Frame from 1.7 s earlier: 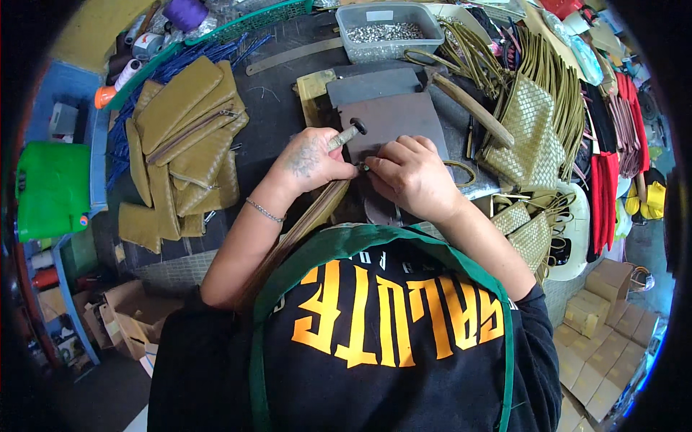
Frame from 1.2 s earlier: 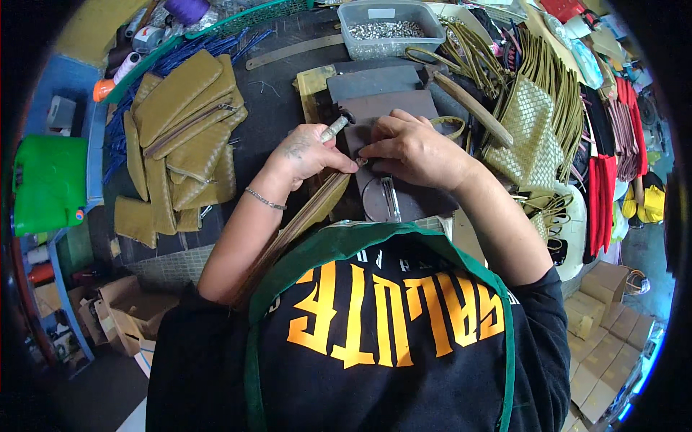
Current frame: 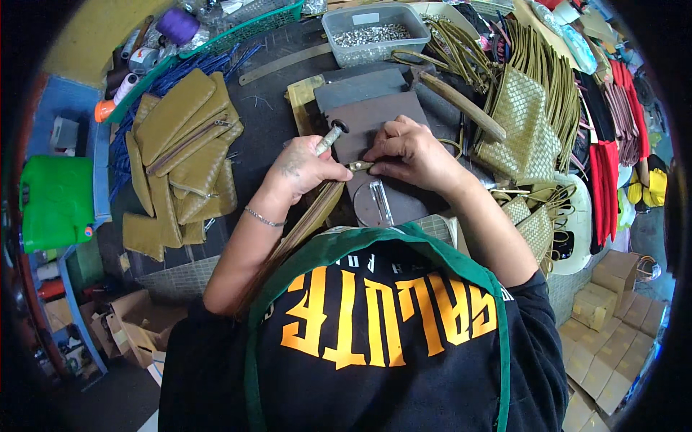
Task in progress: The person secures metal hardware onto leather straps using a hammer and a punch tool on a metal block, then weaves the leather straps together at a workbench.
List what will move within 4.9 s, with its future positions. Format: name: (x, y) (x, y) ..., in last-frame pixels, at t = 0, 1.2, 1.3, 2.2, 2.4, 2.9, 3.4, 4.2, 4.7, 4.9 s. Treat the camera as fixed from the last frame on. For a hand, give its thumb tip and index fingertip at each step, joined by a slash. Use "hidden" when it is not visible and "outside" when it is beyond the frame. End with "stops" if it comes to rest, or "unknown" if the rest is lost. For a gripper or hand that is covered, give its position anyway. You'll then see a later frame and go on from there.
metal punch tool with mushroom head: (330, 137) (324, 139) (322, 139) (279, 159) (286, 158) (287, 154) (303, 151) (300, 153) (305, 157) (323, 159)
olive leather wrist strap: (449, 145) (443, 141) (444, 143) (376, 132) (373, 122) (362, 118) (372, 119) (378, 123) (375, 116) (403, 128)
olive leather zipper pouch: (314, 213) (313, 211) (309, 211) (299, 223) (302, 222) (309, 222) (309, 219) (305, 220) (308, 218) (315, 216)
left hand: (346, 177)/(322, 160) (342, 177)/(318, 162) (341, 177)/(317, 164) (313, 175)/(284, 185) (318, 179)/(288, 187) (321, 182)/(293, 183) (330, 179)/(308, 179) (328, 174)/(321, 172) (331, 173)/(323, 170) (338, 173)/(333, 160)
right hand: (377, 174)/(371, 159) (372, 173)/(364, 157) (373, 172)/(367, 156) (344, 164)/(342, 169) (350, 156)/(347, 159) (346, 151)/(345, 153) (349, 151)/(348, 152) (353, 149)/(356, 150) (351, 147)/(356, 149) (364, 163)/(369, 154)

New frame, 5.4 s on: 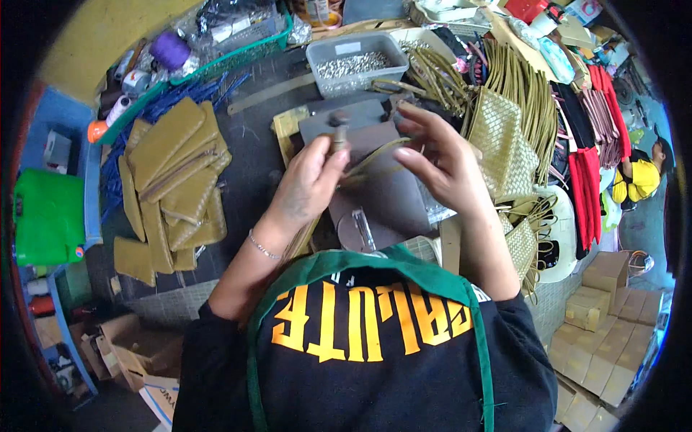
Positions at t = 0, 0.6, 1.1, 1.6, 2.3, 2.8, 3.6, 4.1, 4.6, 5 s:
metal punch tool with mushroom head: (338, 133) hidden hidden (422, 166) stops
olive leather wrist strap: (378, 157) (363, 168) (322, 136) (351, 140) (349, 140) (342, 139) (431, 175) (343, 204) (406, 170) (400, 168)
olive leather zipper pouch: (302, 238) (287, 244) (281, 241) (296, 247) (299, 245) (297, 244) (297, 256) (291, 263) (290, 257) (287, 262)
left hand: (343, 156)/(347, 149) (315, 194)/(309, 185) (303, 187)/(297, 179) (324, 200)/(318, 185) (325, 199)/(319, 188) (318, 197)/(313, 188) (324, 208)/(324, 194) (321, 217)/(320, 208) stops
right hand: (394, 150)/(401, 121) (417, 161)/(427, 146) (411, 160)/(425, 149) (328, 190)/(331, 194) (332, 189)/(329, 194) (330, 192)/(325, 195) (364, 207)/(346, 186) (363, 212)/(351, 192) (347, 213)/(336, 191) (346, 215)/(337, 202)

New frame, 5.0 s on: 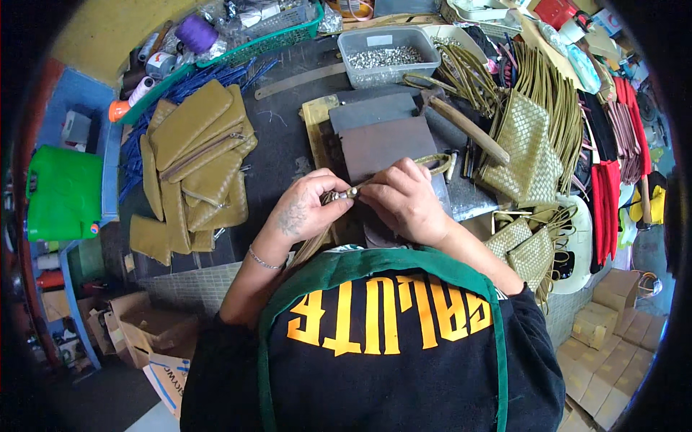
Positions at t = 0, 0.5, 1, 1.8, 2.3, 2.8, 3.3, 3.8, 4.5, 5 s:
olive leather wrist strap: (430, 162) (419, 166) (407, 166) (409, 164) (420, 132) (425, 140) (418, 145) (430, 162) (408, 127) (403, 141)
olive leather zipper pouch: (309, 247) hidden hidden hidden (313, 240) (316, 239) (312, 251) (317, 246) (323, 239) (319, 236)
left hand: (348, 203)/(346, 194) (344, 206)/(342, 198) (340, 205)/(344, 195) (342, 212)/(341, 204) (355, 180)/(352, 173) (358, 178)/(351, 172) (357, 191)/(351, 183) (361, 191)/(356, 188) (361, 165)/(357, 171) (357, 175)/(355, 186)
right hand: (373, 204)/(366, 190) (362, 210)/(361, 193) (355, 215)/(353, 188) (361, 215)/(361, 201) (370, 181)/(357, 160) (366, 172)/(363, 163) (369, 186)/(356, 169) (371, 185)/(367, 175) (374, 179)/(378, 167) (364, 196)/(367, 188)

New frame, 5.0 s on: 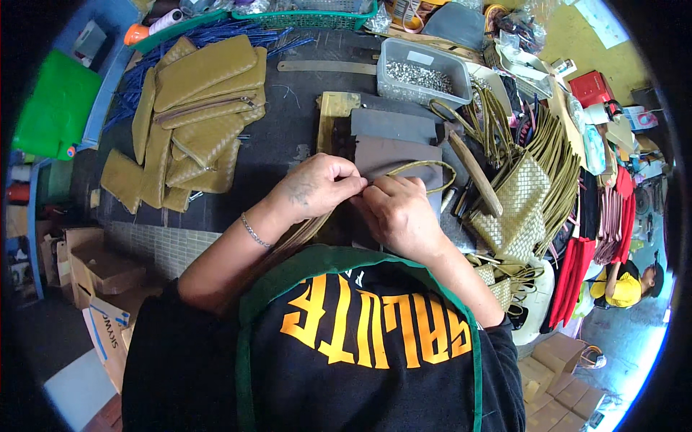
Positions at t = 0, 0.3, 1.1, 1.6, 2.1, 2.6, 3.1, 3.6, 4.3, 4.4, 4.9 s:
olive leather wrist strap: (417, 166) (418, 156) (409, 131) (404, 134) (391, 118) (389, 133) (419, 130) (421, 138) (426, 140) (393, 141) (456, 169)
olive leather zipper pouch: (303, 232) (303, 235) (304, 232) (304, 233) (304, 233) (285, 251) (317, 225) (326, 216) stops
left hand: (360, 183)/(354, 193) (358, 177)/(348, 188) (357, 170)/(355, 176) (349, 175)/(347, 180) (339, 170)/(340, 173) (343, 180)/(345, 179) (373, 161)/(373, 147) (360, 145)/(371, 143) (356, 148)/(366, 146) (359, 150)/(364, 145) (356, 149)/(362, 137)
right hand: (362, 206)/(367, 200) (368, 214)/(365, 204) (369, 194)/(371, 186) (358, 215)/(356, 199) (355, 200)/(353, 181) (360, 177)/(368, 164) (379, 159)/(379, 153) (390, 155)/(385, 149) (386, 179)/(389, 160) (394, 168)/(399, 149) (386, 162)/(385, 147)

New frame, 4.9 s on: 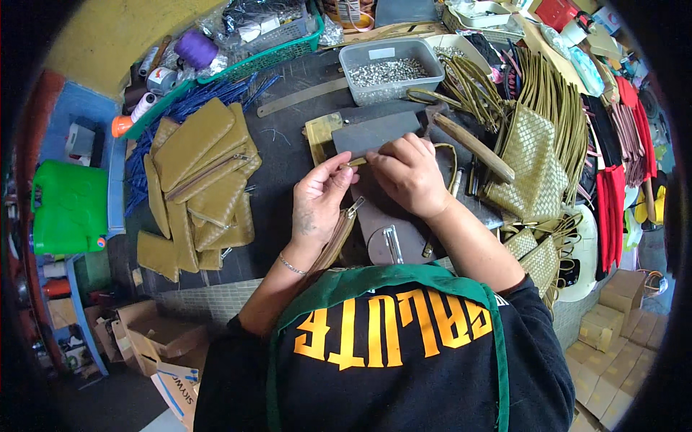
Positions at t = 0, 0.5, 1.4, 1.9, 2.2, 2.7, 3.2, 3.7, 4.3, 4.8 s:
olive leather wrist strap: (449, 153) (437, 153) (434, 152) (415, 154) (390, 156) (419, 155) (391, 135) (406, 132) (385, 144) (394, 142)
olive leather zipper pouch: (337, 238) (337, 238) (337, 238) (337, 238) (337, 238) (337, 238) (337, 238) (337, 238) (337, 238) (332, 255)
left hand: (347, 169)/(350, 155) (344, 171)/(345, 154) (335, 168)/(341, 164) (322, 172)/(328, 163) (322, 170)/(327, 160) (319, 175)/(325, 163) (346, 204)/(350, 189) (371, 212)/(368, 203) (373, 207)/(372, 198) (343, 198)/(343, 201)
right hand: (380, 171)/(372, 158) (361, 179)/(362, 166) (355, 188)/(363, 180) (345, 65)/(343, 54) (407, 145)/(406, 131) (434, 177)/(443, 157) (429, 81)/(426, 68) (409, 70)/(405, 51) (392, 175)/(384, 171) (381, 192)/(384, 188)

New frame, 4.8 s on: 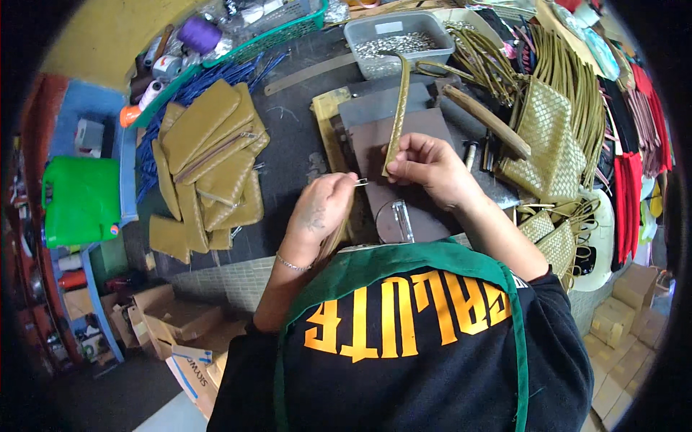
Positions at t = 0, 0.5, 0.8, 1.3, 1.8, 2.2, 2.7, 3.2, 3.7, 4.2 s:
olive leather wrist strap: (400, 113) (384, 114) (383, 116) (371, 120) (383, 121) (382, 121) (370, 121) (382, 121) (382, 118) (387, 113)
olive leather zipper pouch: (337, 232) (338, 232) (336, 236) (341, 231) (341, 232) (341, 233) (341, 235) (336, 248) (331, 259) hidden
left hand: (349, 174)/(351, 177) (357, 180)/(359, 178) (357, 184)/(359, 177) (346, 192)/(348, 198) (357, 204)/(359, 208) (356, 206)/(360, 208) (351, 191)/(355, 196) (366, 186)/(362, 186) (372, 193)/(365, 186) (372, 196)/(367, 188)
right hand: (388, 166)/(392, 162) (369, 160)/(372, 164) (367, 165)/(365, 166) (392, 129)/(394, 120) (452, 41)/(461, 36) (455, 38)/(459, 36) (470, 30)/(468, 28) (382, 185)/(375, 181) (382, 182)/(379, 177) (377, 182)/(380, 173)

